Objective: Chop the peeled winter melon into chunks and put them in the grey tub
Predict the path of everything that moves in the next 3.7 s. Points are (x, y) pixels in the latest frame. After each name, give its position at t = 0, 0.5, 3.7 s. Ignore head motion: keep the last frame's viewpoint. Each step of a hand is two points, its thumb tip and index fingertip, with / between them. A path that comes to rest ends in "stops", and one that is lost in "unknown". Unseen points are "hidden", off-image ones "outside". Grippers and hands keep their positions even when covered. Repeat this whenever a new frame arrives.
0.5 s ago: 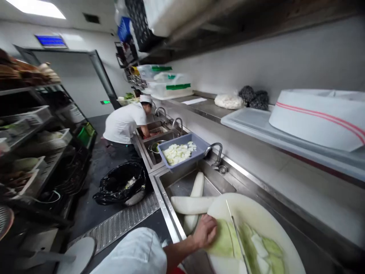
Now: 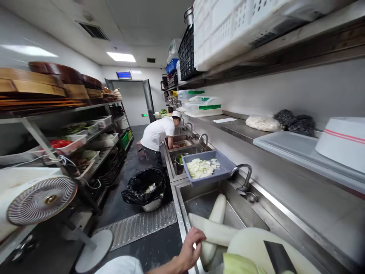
steel cleaver with black handle: hidden (210, 186) outside
bunch of winter melon chunks: (240, 229) (210, 186) hidden
left hand: (203, 242)/(209, 243) (202, 196)/(212, 185) outside

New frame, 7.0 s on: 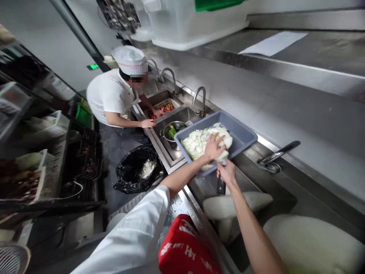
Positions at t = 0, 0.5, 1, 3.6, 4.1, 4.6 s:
steel cleaver with black handle: (221, 174) (217, 157) outside outside (287, 244) (226, 154)
bunch of winter melon chunks: (222, 145) (201, 156) hidden hidden hidden hidden
bunch of winter melon chunks: hidden (326, 256) hidden outside outside (218, 144)
left hand: (223, 146)/(223, 137) (220, 141)/(223, 137) (224, 153)/(225, 154) outside outside/(343, 257) (219, 146)/(216, 137)
right hand: (215, 160)/(220, 164) (216, 160)/(218, 160) outside outside unknown

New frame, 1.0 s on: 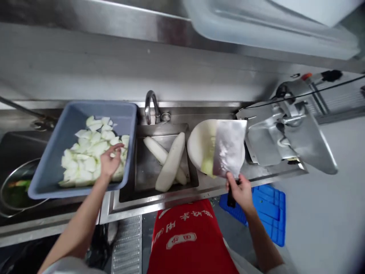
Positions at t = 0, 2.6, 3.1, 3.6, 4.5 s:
steel cleaver with black handle: (230, 154) (248, 159) (194, 153) (119, 145) (117, 163)
bunch of winter melon chunks: hidden (251, 147) (206, 148) (94, 148) (89, 174)
left hand: (117, 146)/(121, 145) (252, 155)/(244, 141) (216, 157)/(202, 138) (103, 147)/(90, 141) (94, 147)/(89, 138)
right hand: (225, 172)/(228, 181) (248, 165)/(243, 169) unknown

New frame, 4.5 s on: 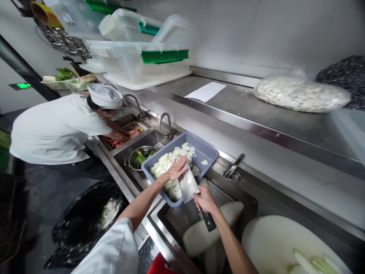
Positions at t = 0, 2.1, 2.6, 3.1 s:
steel cleaver with black handle: (191, 190) hidden hidden (248, 251)
bunch of winter melon chunks: (314, 264) (314, 264) (314, 264) (223, 202)

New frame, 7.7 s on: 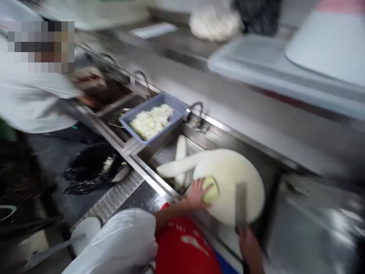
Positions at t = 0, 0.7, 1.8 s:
pale green peeled winter melon section: (210, 189) (227, 189) (224, 187)
left hand: (209, 208)/(209, 186) (232, 189)/(230, 186) (233, 188)/(232, 188)

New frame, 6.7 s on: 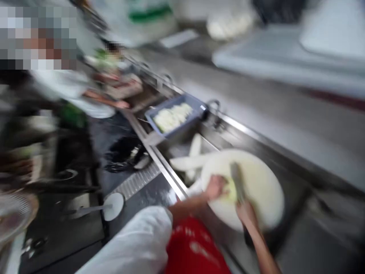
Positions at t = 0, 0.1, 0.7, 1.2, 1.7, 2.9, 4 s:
steel cleaver with black handle: hidden (233, 181) (242, 192) (236, 184) (240, 186) (236, 186) (239, 193)

